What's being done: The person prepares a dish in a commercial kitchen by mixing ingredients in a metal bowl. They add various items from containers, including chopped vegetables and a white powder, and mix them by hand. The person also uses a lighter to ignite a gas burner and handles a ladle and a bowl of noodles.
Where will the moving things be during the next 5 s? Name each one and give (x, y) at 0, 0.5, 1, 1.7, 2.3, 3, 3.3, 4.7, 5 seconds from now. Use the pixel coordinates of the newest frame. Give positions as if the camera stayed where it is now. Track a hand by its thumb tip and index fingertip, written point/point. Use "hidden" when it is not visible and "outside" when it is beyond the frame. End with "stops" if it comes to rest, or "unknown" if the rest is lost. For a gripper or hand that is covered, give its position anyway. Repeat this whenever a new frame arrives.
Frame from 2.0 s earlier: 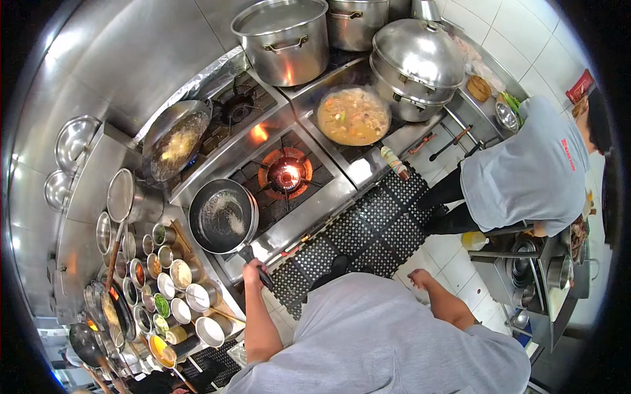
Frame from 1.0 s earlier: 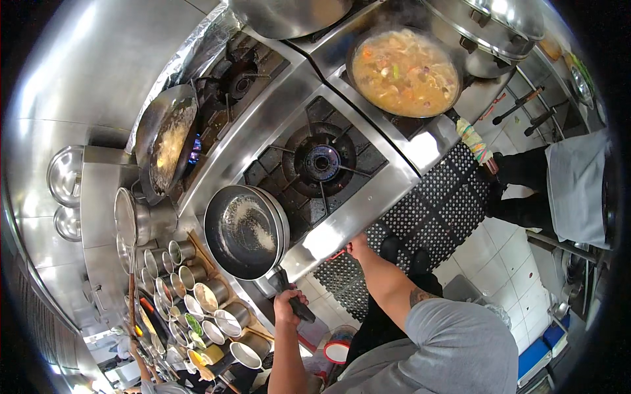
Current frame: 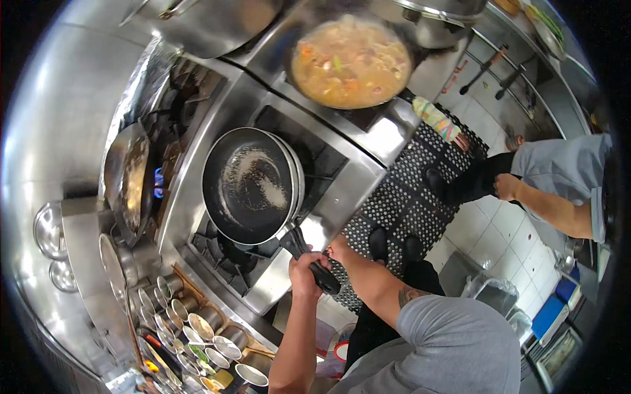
stack of large worn black frying pans: (252, 187) (258, 174) stops
small black frying pan: hidden hidden hidden (410, 149) (367, 271) (276, 354) hidden hidden hidden
left hand: (315, 253)/(310, 247) (295, 260)/(309, 250) (372, 282)/(370, 282) (377, 274)/(376, 276) (415, 287)/(417, 290) (376, 347)/(375, 337) (405, 307)/(399, 296) (454, 281)/(451, 271) (449, 279)/(447, 271)
right hand: (325, 231)/(324, 237) (379, 218)/(384, 223) (405, 149)/(412, 144) (416, 188)/(423, 192) (421, 301)/(424, 293) (393, 351)/(388, 326) (552, 339)/(571, 327) unknown

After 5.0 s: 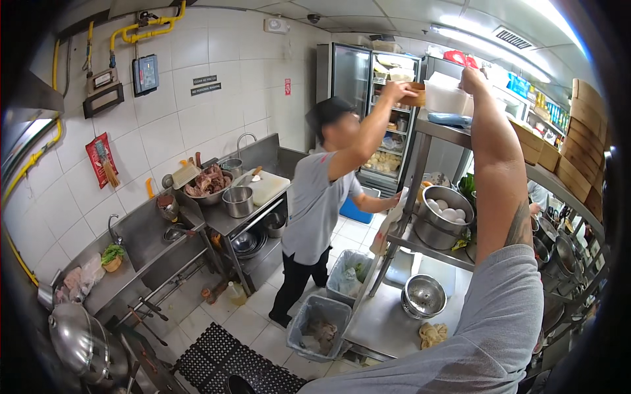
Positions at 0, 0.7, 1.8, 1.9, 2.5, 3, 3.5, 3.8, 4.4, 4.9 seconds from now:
small black frying pan: hidden (225, 379) outside outside hidden hidden hidden hidden hidden hidden
white paper napkin: hidden hidden outside outside outside outside (384, 273) (483, 109) hidden hidden
left hand: outside outside outside outside outside outside outside outside outside (185, 328)/(187, 315)
right hand: (463, 82)/(466, 80) (336, 109)/(337, 94) outside outside outside (259, 345)/(262, 343) (383, 273)/(383, 260) (477, 122)/(476, 108) (315, 296)/(315, 278) (237, 293)/(237, 282)

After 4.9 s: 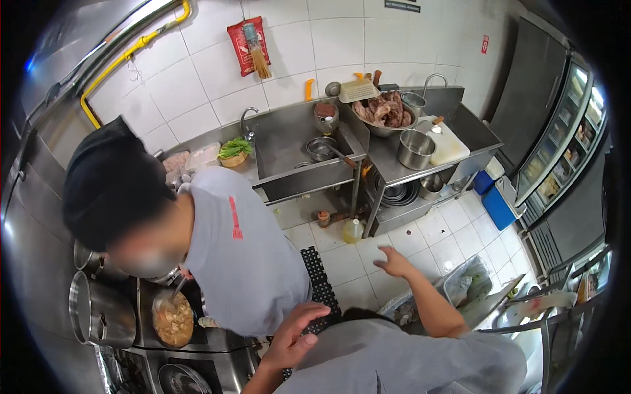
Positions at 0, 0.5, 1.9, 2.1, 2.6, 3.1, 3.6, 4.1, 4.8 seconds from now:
long steel ladle with wooden handle: (333, 153) (341, 143) (281, 105) (302, 137) (342, 125) (456, 181) (479, 268) (476, 289) (522, 263)
stained white cloth: (537, 307) (537, 307) (537, 307) (537, 307) (537, 307) (537, 307) (537, 307) (548, 297) (540, 321)
left hand: (320, 338)/(329, 313) (302, 226)/(307, 223) (281, 152)/(283, 152) (274, 136)/(279, 137) (306, 133)/(306, 136) (379, 165)/(380, 166) (519, 270)/(528, 266) (544, 290)/(550, 288) (532, 307)/(533, 306)
right hand: (376, 262)/(381, 247) (349, 164)/(351, 160) (302, 133)/(293, 133) (303, 161)/(303, 160) (362, 162)/(361, 157) (445, 255)/(449, 249) (443, 304)/(444, 304) (426, 284)/(421, 284) (464, 262)/(462, 260)

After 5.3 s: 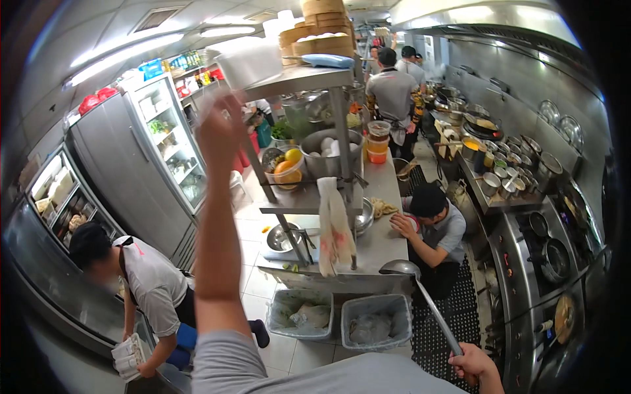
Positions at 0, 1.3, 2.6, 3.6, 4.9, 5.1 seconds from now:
long steel ladle with wooden handle: (431, 305) (433, 335) (507, 312) (492, 322) (539, 289) (542, 279)
white paper napkin: hidden (388, 259) (467, 273) (455, 297) (530, 227) (530, 230)
left hand: (239, 98)/(227, 105) (395, 280)/(394, 271) (465, 269)/(463, 266) (457, 297)/(456, 299) (535, 223)/(533, 225) (536, 241)/(533, 238)
right hand: (448, 361)/(452, 358) (453, 376)/(448, 376) (519, 344)/(519, 347) (529, 339)/(529, 335) (547, 340)/(548, 337) (548, 318)/(548, 315)

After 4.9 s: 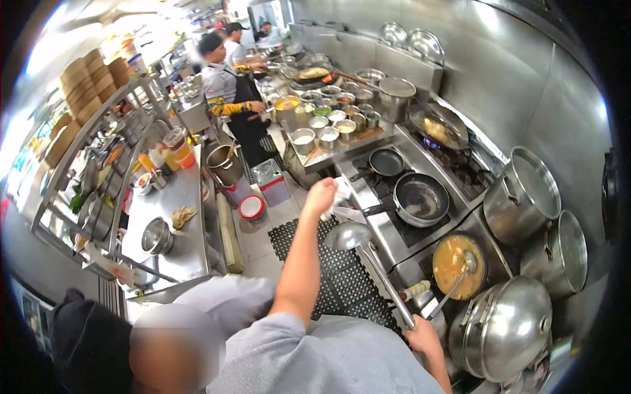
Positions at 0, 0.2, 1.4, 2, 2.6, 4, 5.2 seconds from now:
long steel ladle with wooden handle: (377, 268) (379, 255) (280, 219) (276, 216) (293, 205) (440, 137) (408, 120)
white paper napkin: (338, 193) (337, 198) (246, 228) (228, 220) (226, 311) hidden hidden
left hand: (344, 187)/(346, 188) (349, 211)/(350, 205) (244, 226)/(250, 225) (225, 222)/(226, 223) (235, 309)/(234, 313) (255, 226)/(253, 228) (259, 218)/(257, 221)
right hand: (407, 333)/(412, 327) (402, 305)/(405, 298) (331, 225)/(330, 222) (313, 224)/(314, 223) (326, 231)/(326, 230) (441, 143)/(438, 144) (414, 130)/(410, 131)

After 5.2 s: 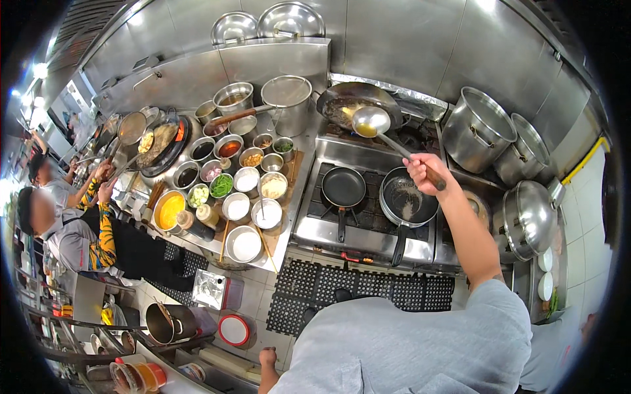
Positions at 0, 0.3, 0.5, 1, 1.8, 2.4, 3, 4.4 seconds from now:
long steel ladle with wooden handle: (393, 145) (376, 187) (372, 201) (370, 195) (379, 196) (379, 194) (377, 206) (353, 193)
left hand: (275, 347)/(273, 349) (273, 344)/(271, 346) (267, 340)/(267, 343) (273, 342)/(271, 344) (344, 228)/(342, 233) (341, 227)/(336, 233) (337, 234)/(334, 239) (274, 304)/(268, 305)
right hand: (412, 155)/(409, 160) (394, 201)/(392, 206) (381, 217)/(384, 222) (377, 225)/(380, 228) (395, 238)/(399, 235) (394, 241)/(398, 236) (393, 245)/(397, 240) (354, 229)/(354, 225)

